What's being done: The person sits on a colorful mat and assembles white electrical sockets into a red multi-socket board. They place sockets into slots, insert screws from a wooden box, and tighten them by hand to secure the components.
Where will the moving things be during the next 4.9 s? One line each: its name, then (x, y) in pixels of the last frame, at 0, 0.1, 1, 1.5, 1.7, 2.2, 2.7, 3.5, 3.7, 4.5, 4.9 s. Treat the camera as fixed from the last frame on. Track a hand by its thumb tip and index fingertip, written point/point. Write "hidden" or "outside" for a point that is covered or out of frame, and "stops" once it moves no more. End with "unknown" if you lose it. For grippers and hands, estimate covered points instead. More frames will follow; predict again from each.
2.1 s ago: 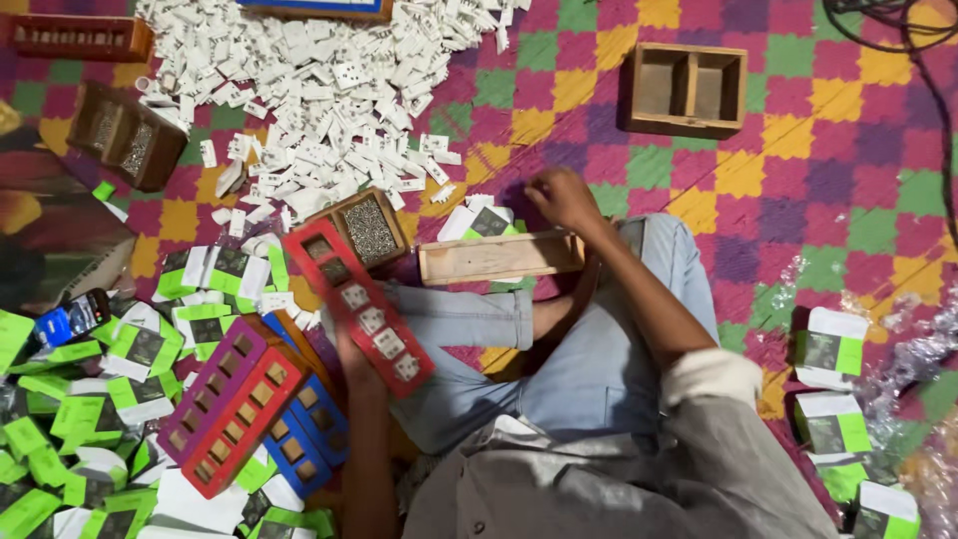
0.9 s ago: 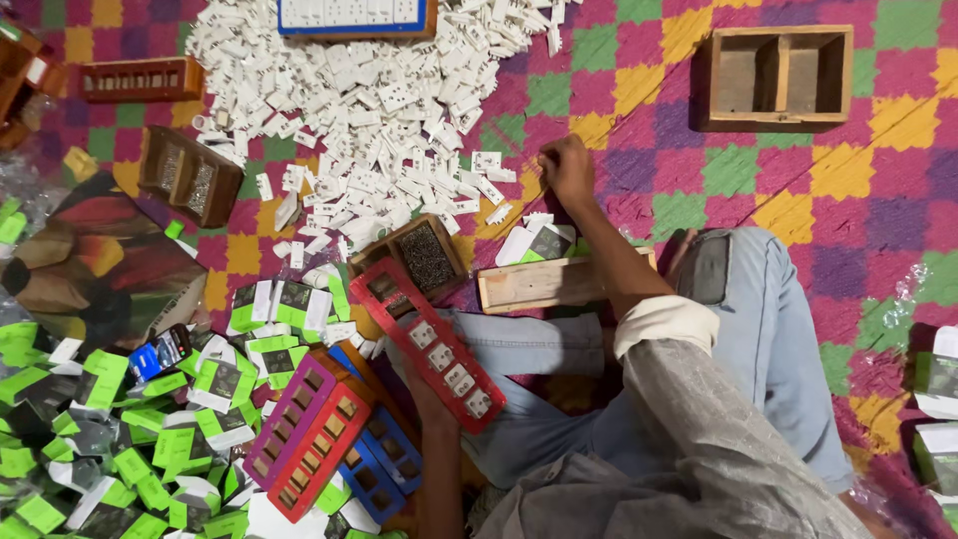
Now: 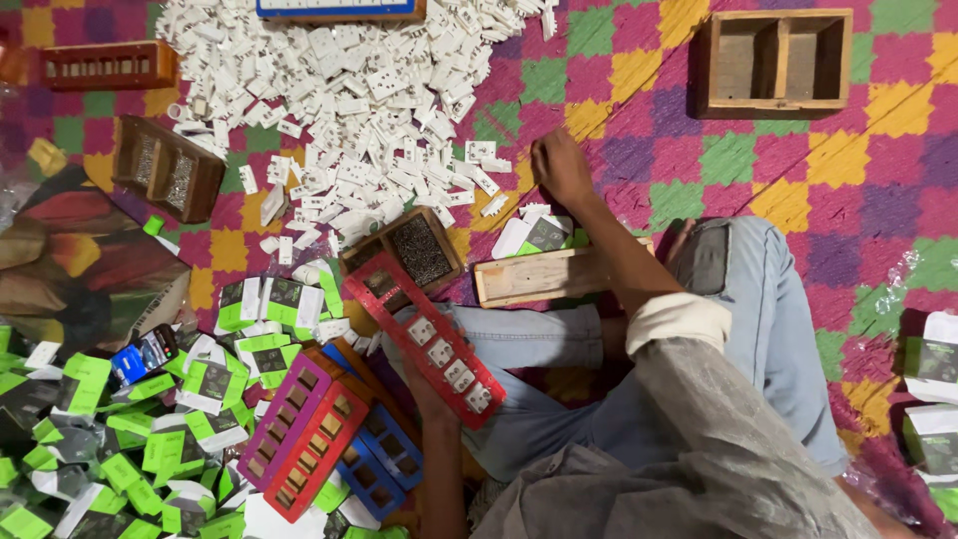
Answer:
red multi-socket board: (425, 338) (425, 335) (492, 324) (496, 322) (496, 321) (490, 318) (493, 323) (432, 303) (432, 303) (432, 304) (463, 285)
left hand: (401, 345)/(431, 318) (402, 339)/(432, 313) (463, 347)/(513, 330) (465, 344)/(517, 327) (466, 343)/(520, 329) (458, 343)/(519, 322) (463, 345)/(509, 320) (403, 327)/(456, 293) (404, 334)/(453, 295) (411, 329)/(442, 290) (442, 310)/(475, 274)
right hand: (531, 145)/(534, 140) (535, 143)/(538, 142) (530, 325)/(527, 313) (528, 323)/(526, 312) (527, 322)/(529, 311) (530, 347)/(531, 324) (532, 354)/(524, 317) (879, 370)/(903, 358) (931, 357)/(947, 338) (575, 107)/(595, 85) (823, 170)/(833, 140)

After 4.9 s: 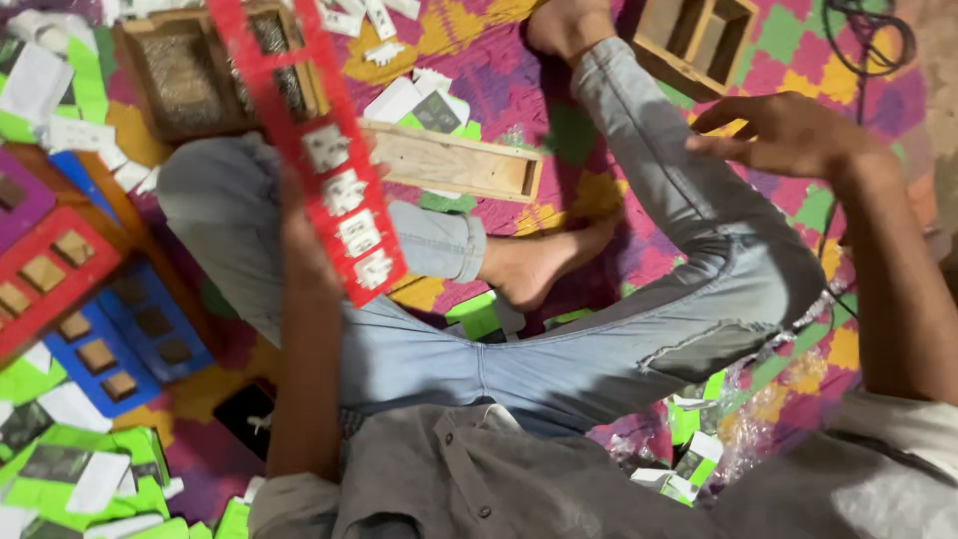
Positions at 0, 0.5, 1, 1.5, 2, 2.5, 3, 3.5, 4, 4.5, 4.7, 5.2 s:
red multi-socket board: (320, 142) (450, 68) (449, 78) (466, 89) (431, 37) (464, 44) (456, 28) (481, 75) (462, 73) (493, 73) (481, 68) (453, 48)
left hand: (281, 164)/(341, 135) (422, 69)/(471, 70) (413, 85)/(476, 88) (430, 95)/(484, 93) (393, 43)/(446, 48) (431, 39)/(472, 42) (419, 34)/(475, 31) (479, 71)/(494, 63) (494, 90)/(465, 71) (499, 96)/(479, 82) (487, 84)/(469, 68) (464, 66)/(447, 44)
right hand: (704, 148)/(712, 130) (641, 139)/(657, 103) (620, 155)/(632, 118) (632, 128)/(639, 80) (517, 26)/outside (550, 182)/(539, 166) (570, 116)/(562, 93) (289, 95)/(274, 82) (279, 114)/(270, 105) (280, 112)/(251, 84) (292, 112)/(255, 83) (507, 25)/(504, 5)

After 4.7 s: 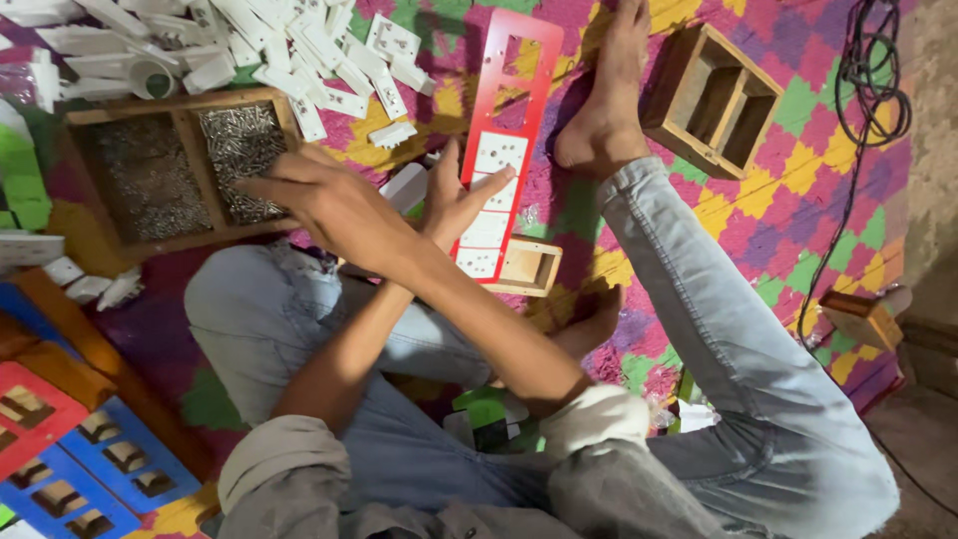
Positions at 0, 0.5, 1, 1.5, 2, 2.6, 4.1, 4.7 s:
red multi-socket board: (503, 150) (475, 128) (469, 127) (472, 130) (475, 129) (487, 138) (434, 126) (384, 50)
left hand: (511, 170)/(489, 145) (486, 150)/(467, 120) (483, 150)/(464, 124) (485, 153)/(466, 123) (487, 151)/(460, 122) (495, 169)/(470, 127) (393, 121)/(439, 102) (348, 107)/(415, 68)
right hand: (294, 210)/(251, 183) (541, 121)/(538, 95) (518, 144)/(522, 135) (505, 144)/(514, 138) (503, 145)/(512, 141) (504, 154)/(511, 147) outside (519, 118)/(528, 121)

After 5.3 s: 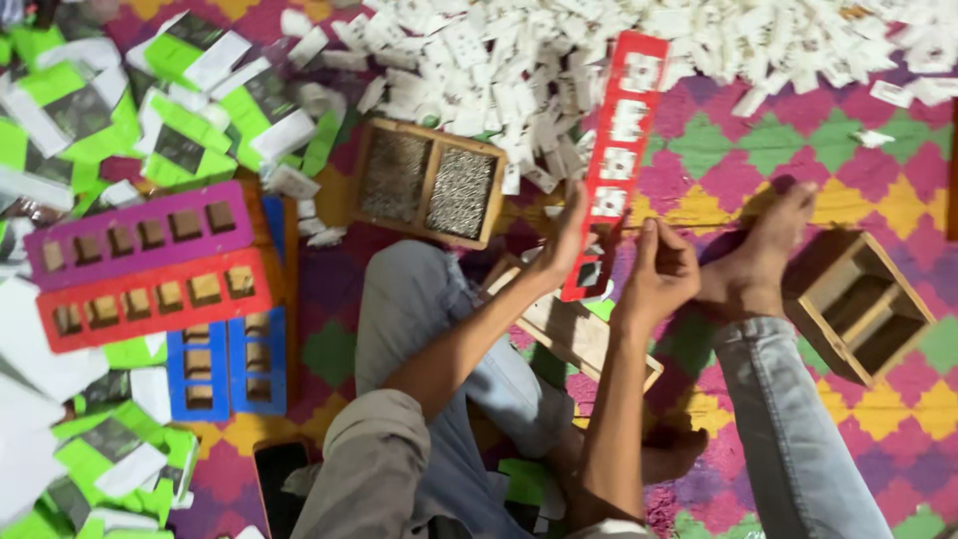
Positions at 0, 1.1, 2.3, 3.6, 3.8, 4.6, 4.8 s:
red multi-socket board: (615, 165) (633, 174) (627, 179) (609, 195) (609, 193) (620, 194) (624, 196)
left hand: (575, 179)/(599, 168) (598, 183)/(606, 171) (596, 179)/(604, 166) (573, 198)/(613, 211) (571, 199)/(611, 206) (579, 200)/(617, 212) (582, 204)/(618, 213)
right hand: (651, 226)/(655, 224) (633, 223)/(636, 217) (627, 227)/(635, 224) (620, 242)/(627, 240) (636, 243)/(641, 245) (634, 244)/(643, 233) (632, 245)/(639, 234)

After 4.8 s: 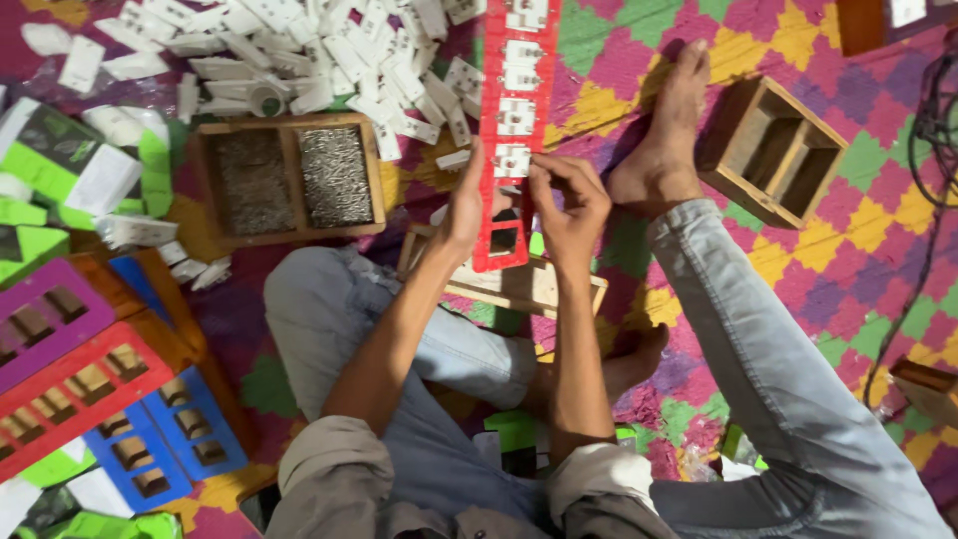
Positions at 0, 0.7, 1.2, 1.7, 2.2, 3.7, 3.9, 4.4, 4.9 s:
red multi-socket board: (515, 120) (542, 105) (547, 110) (528, 98) (529, 99) (508, 121) (507, 120) (565, 134) (496, 132)
left hand: (474, 144)/(517, 140) (505, 129)/(517, 113) (507, 128)/(520, 106) (490, 118)/(519, 98) (492, 117)/(530, 107) (471, 133)/(519, 135) (470, 140)/(512, 130) (539, 199)/(517, 145) (514, 177)/(514, 158)
right hand: (537, 172)/(540, 158) (554, 156)/(558, 150) (554, 160)/(560, 147) (536, 166)/(545, 141) (535, 171)/(547, 155) (526, 184)/(548, 170) (536, 179)/(566, 139) (557, 179)/(602, 129) (600, 166)/(631, 151)

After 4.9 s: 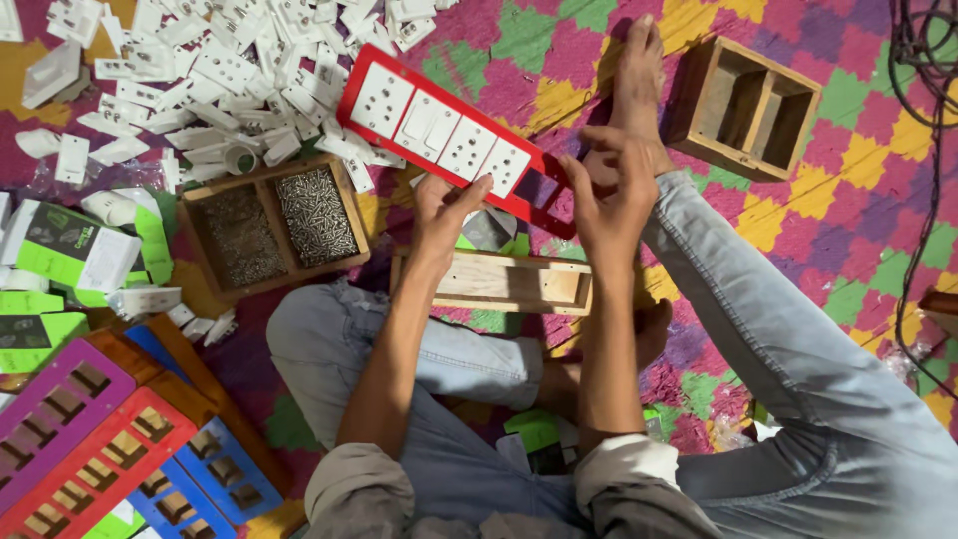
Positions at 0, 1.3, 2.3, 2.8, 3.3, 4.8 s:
red multi-socket board: (461, 144) (514, 208) (458, 165) (442, 174) (449, 184) (442, 171)
small white switch module: hidden hidden (499, 138) (531, 156) (523, 183) (500, 152)
left hand: (487, 183)/(484, 164) (538, 221)/(539, 216) (483, 166)/(492, 149) (483, 178)/(481, 159) (497, 198)/(497, 178) (492, 187)/(487, 166)
right hand: (562, 158)/(587, 137) (400, 86)/(402, 67) (509, 166)/(528, 149) (545, 164)/(551, 146) (551, 182)/(530, 156) (510, 181)/(519, 154)

